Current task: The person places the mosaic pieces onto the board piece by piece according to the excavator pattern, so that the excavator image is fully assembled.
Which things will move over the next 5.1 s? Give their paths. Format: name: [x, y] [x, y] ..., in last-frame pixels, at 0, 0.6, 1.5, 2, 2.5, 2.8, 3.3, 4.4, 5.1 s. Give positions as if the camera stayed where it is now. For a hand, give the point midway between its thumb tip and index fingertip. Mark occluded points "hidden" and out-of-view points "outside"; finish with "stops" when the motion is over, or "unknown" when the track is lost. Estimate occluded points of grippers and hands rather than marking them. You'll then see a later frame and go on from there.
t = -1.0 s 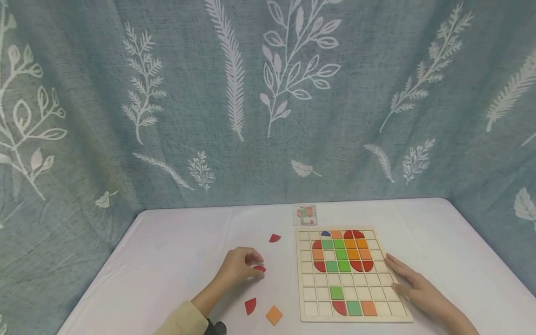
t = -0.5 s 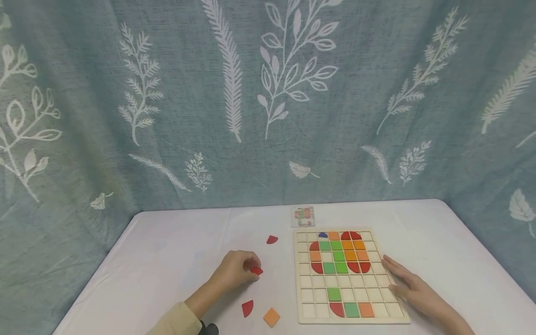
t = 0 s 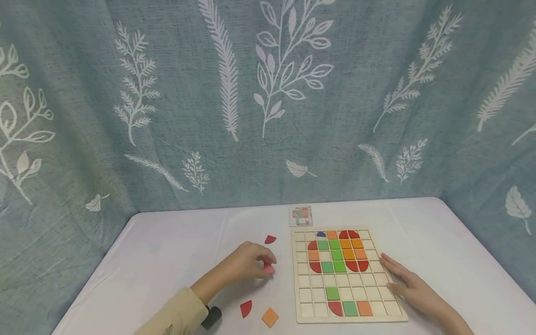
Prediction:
red quarter-circle mosaic piece: [269, 269] [332, 274] [374, 287] [376, 290] [372, 283] [373, 293] stops
red quarter-circle mosaic piece: [245, 308] [245, 308] [245, 308] [245, 308] [245, 308] [245, 308] [245, 308] [257, 306] [327, 302]
left hand: [262, 267] [323, 272] [363, 286] [365, 291] [367, 289] [345, 274] [268, 283] [251, 305] [320, 303]

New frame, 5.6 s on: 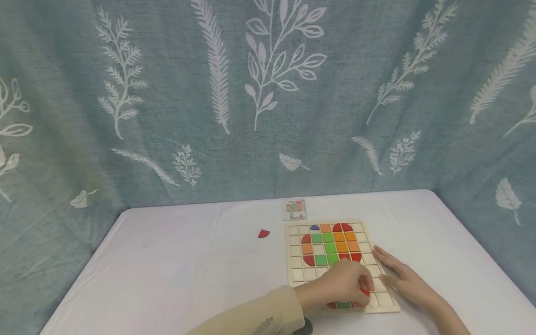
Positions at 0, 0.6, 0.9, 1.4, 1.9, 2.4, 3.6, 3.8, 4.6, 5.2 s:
left hand: [355, 294] [362, 295] [362, 295] [364, 292] [360, 298] [358, 296] [361, 293] [361, 293] [312, 240] [255, 228]

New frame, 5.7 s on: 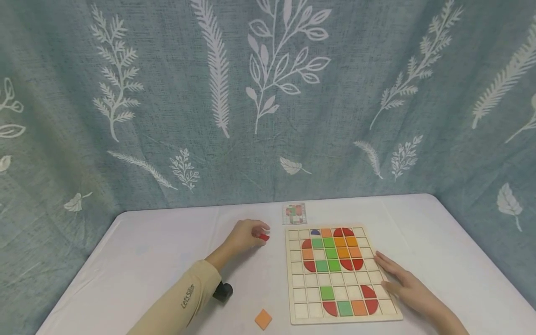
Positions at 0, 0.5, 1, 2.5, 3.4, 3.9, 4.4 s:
red quarter-circle mosaic piece: [264, 237] [286, 245] [319, 250] stops
left hand: [257, 234] [281, 238] [315, 245] [295, 248] [253, 308] [256, 316] [256, 307]

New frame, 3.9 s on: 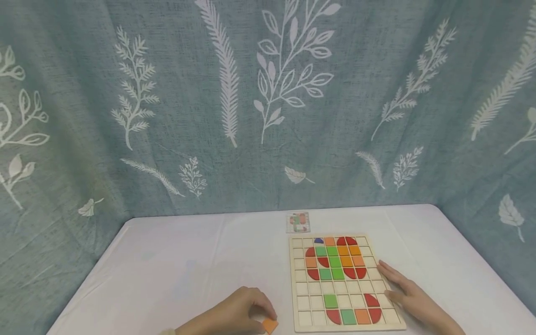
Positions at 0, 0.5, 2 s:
orange square mosaic piece: [270, 325] [270, 316] [318, 270]
left hand: [261, 321] [261, 312] [309, 269]

